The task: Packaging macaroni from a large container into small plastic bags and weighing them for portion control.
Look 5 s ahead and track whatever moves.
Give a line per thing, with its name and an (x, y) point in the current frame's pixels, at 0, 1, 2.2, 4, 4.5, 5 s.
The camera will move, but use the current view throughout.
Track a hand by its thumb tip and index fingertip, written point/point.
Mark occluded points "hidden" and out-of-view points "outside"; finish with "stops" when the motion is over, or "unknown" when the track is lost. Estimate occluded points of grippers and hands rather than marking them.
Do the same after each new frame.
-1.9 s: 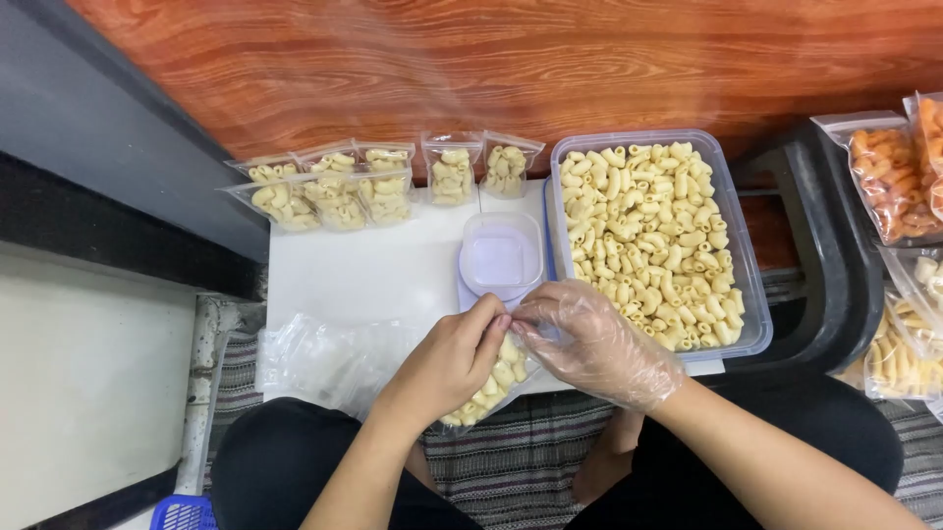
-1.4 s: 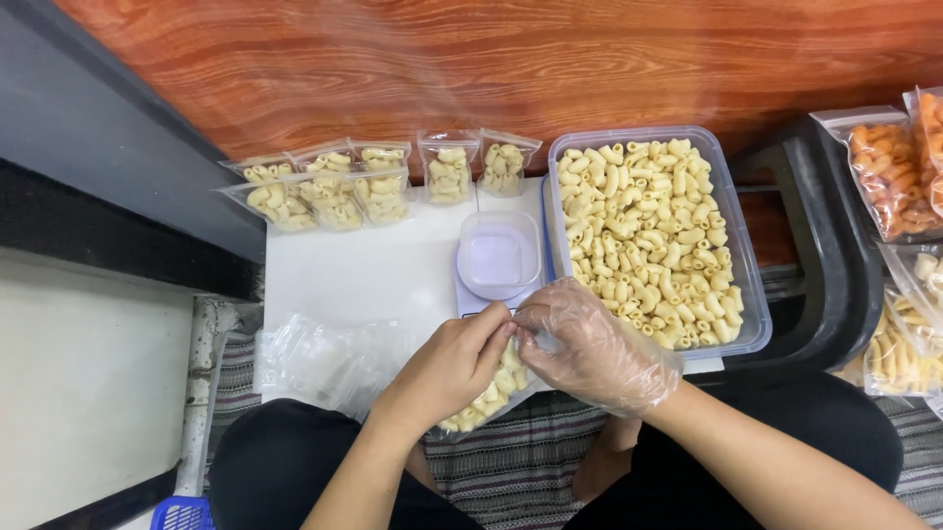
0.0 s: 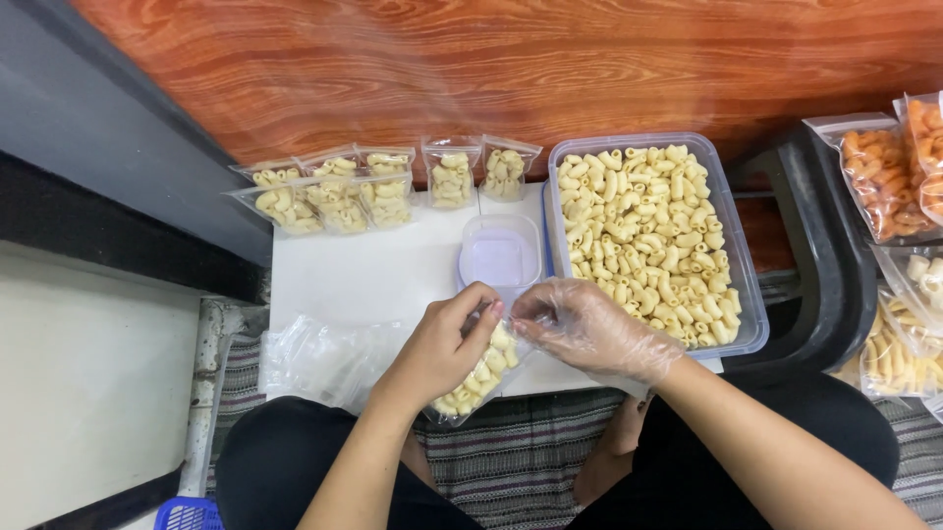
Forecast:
small zip bag filled with macaroni: (480, 371) (569, 263) (657, 245) hidden hidden hidden
small clear zip bag: hidden hidden hidden hidden (367, 319) (399, 308)
left hand: (495, 311)/(499, 324) (583, 348)/(526, 234) (667, 272)/(652, 238) unknown
right hand: (521, 328)/(518, 326) (634, 221)/(626, 260) (667, 223)/(729, 136) (382, 371)/(362, 368) (385, 368)/(375, 352) (411, 306)/(396, 288)

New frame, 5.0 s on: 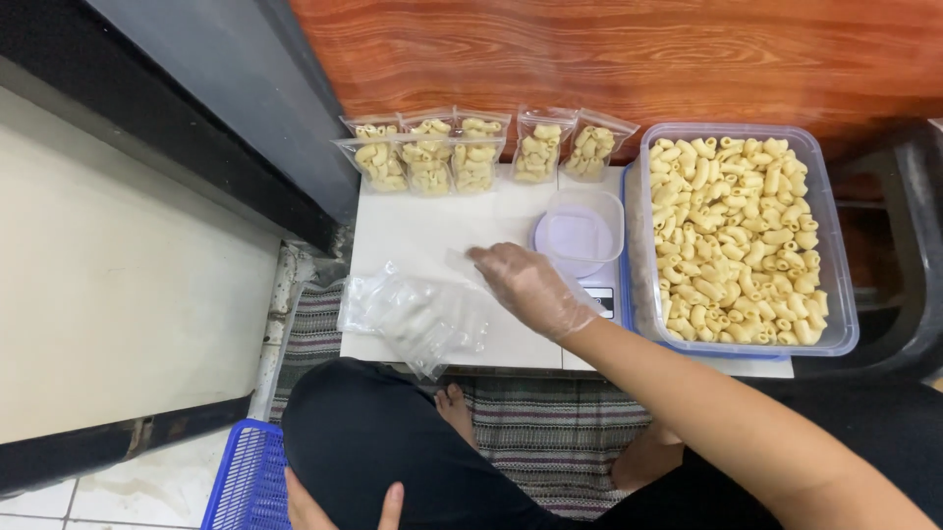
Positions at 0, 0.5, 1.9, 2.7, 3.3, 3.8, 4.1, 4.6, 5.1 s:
small clear zip bag: (474, 271) (586, 262) (659, 239) (626, 205) (652, 247) (648, 254) (651, 236) (656, 225) (637, 247)
stack of empty clear plastic bags: (410, 315) (428, 322) (431, 308) stops
left hand: (397, 488)/(292, 473) (371, 348)/(425, 277) (689, 229)/(657, 224) (603, 200)/(615, 201) (659, 224)/(648, 255) (650, 217)/(645, 246) (663, 228)/(654, 256) (691, 285)/(677, 280) (638, 275)/(653, 206)
right hand: (485, 271)/(474, 251) (621, 242)/(603, 253) (685, 224)/(680, 212) (933, 262)/(802, 120) (661, 282)/(655, 237) (658, 287)/(661, 227) (667, 273)/(658, 231) (669, 237)/(655, 236) (656, 239)/(653, 218)

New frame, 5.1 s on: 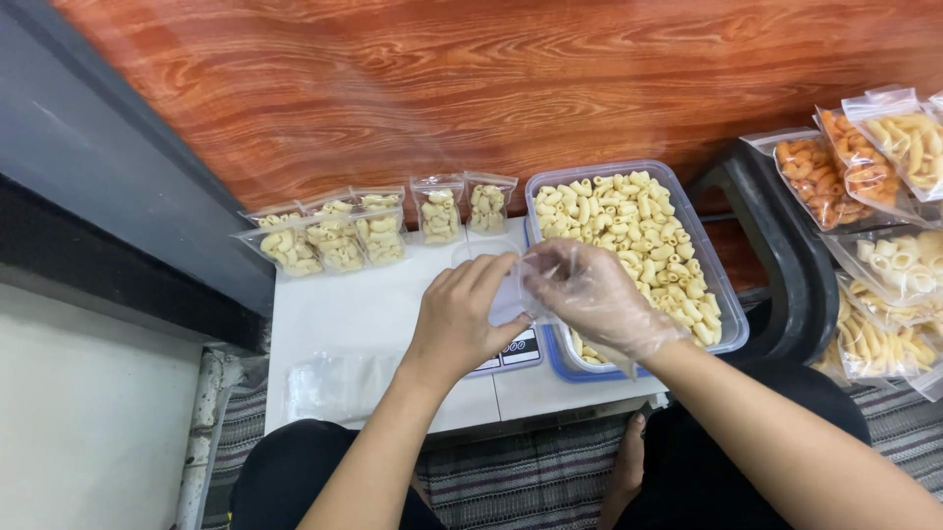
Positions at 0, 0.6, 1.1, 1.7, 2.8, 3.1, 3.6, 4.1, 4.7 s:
small clear zip bag: (514, 291) (448, 301) (473, 272) (512, 286) (580, 281) (585, 292) (585, 293) (541, 287) (567, 296)
left hand: (524, 316)/(518, 255) (520, 299)/(521, 249) (516, 268)/(492, 244) (543, 297)/(525, 259) (607, 296)/(575, 250) (609, 314)/(585, 259) (610, 314)/(589, 263) (582, 272)/(550, 249) (593, 303)/(564, 268)
right hand: (526, 281)/(523, 264) (508, 296)/(499, 297) (624, 273)/(611, 267) (602, 301)/(598, 293) (613, 256)/(596, 241) (602, 286)/(594, 274) (615, 291)/(581, 294) (600, 332)/(590, 283) (616, 256)/(606, 253)

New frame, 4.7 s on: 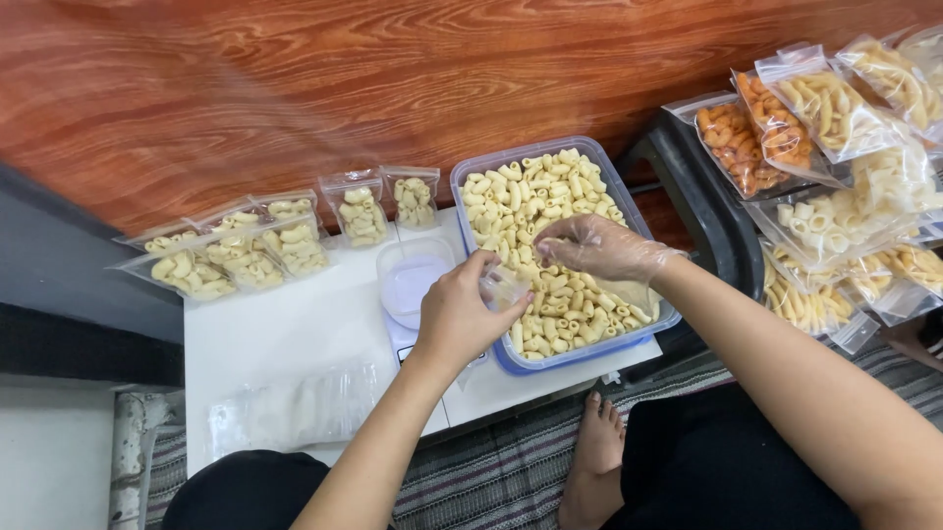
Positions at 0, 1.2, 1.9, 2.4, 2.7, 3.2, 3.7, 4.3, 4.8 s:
small clear zip bag: (500, 294) (510, 295) (485, 290) (485, 295) (493, 293) (506, 299) (502, 306) (515, 335) (504, 348)
left hand: (527, 300)/(495, 264) (538, 313)/(509, 265) (516, 292)/(489, 265) (518, 300)/(488, 273) (518, 303)/(490, 270) (538, 323)/(511, 274) (523, 318)/(504, 263) (517, 359)/(521, 328) (511, 358)/(511, 333)
right hand: (547, 247)/(539, 243) (531, 278)/(511, 278) (544, 313)/(516, 276) (542, 288)/(533, 271) (536, 247)/(525, 226) (532, 293)/(517, 282) (512, 310)/(501, 315) (569, 276)/(551, 277) (513, 287)/(500, 301)

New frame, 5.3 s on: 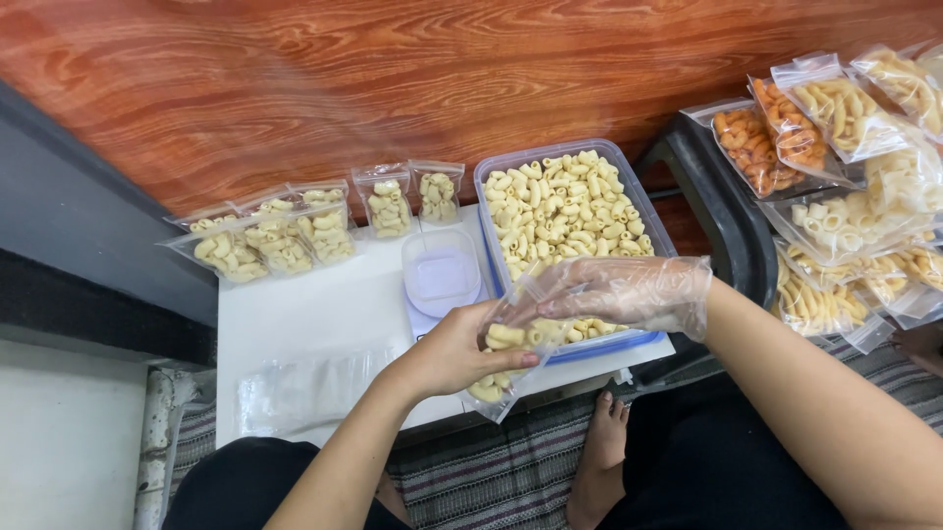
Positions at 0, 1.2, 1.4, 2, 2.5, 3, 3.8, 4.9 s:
small clear zip bag: (514, 350) (512, 336) (514, 344) (514, 349) (517, 351) (504, 347) (466, 321) (442, 263)
left hand: (532, 361)/(527, 326) (491, 297)/(516, 311) (490, 305)/(518, 309) (495, 308)/(524, 310) (509, 339)/(520, 316) (524, 367)/(514, 319) (497, 335)/(483, 290) (212, 500)/(208, 472)
right hand: (529, 308)/(516, 319) (534, 260)/(523, 287) (549, 276)/(535, 300) (570, 312)/(564, 336) (557, 312)/(540, 320) (538, 329)/(524, 319) (514, 295)/(506, 299) (462, 263)/(464, 264)

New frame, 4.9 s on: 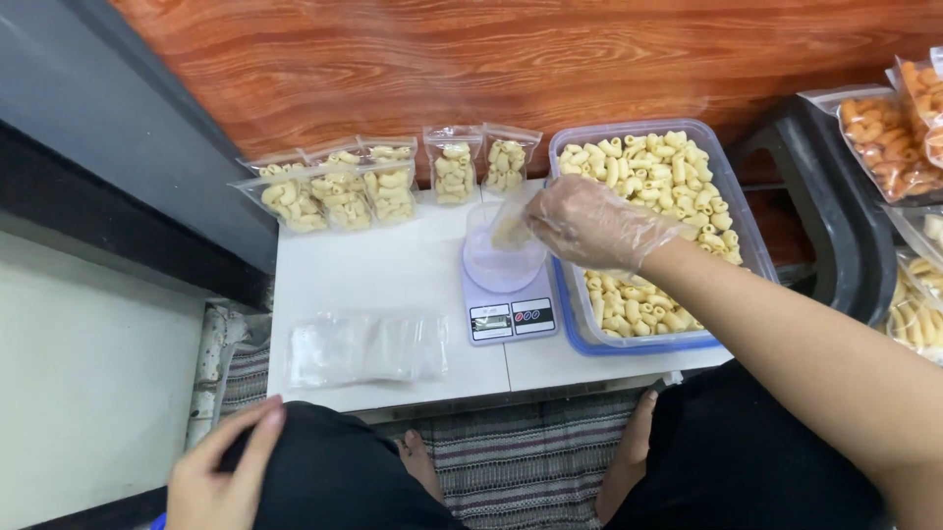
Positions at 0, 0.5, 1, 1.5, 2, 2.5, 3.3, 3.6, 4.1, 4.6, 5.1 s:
small clear zip bag: (513, 224) (507, 252) (507, 252) (507, 252) (507, 252) (513, 254) (523, 192) (530, 194) (518, 218) (473, 272) (502, 217)
right hand: (533, 227)/(533, 228) (547, 229)/(552, 238) (589, 187)/(575, 184) (572, 246)/(558, 234) (542, 273)/(518, 248) (531, 261)/(536, 255) (564, 164)/(550, 151) (569, 204)/(556, 200) (629, 272)/(621, 238) (622, 282)/(610, 259) (632, 273)/(613, 259)

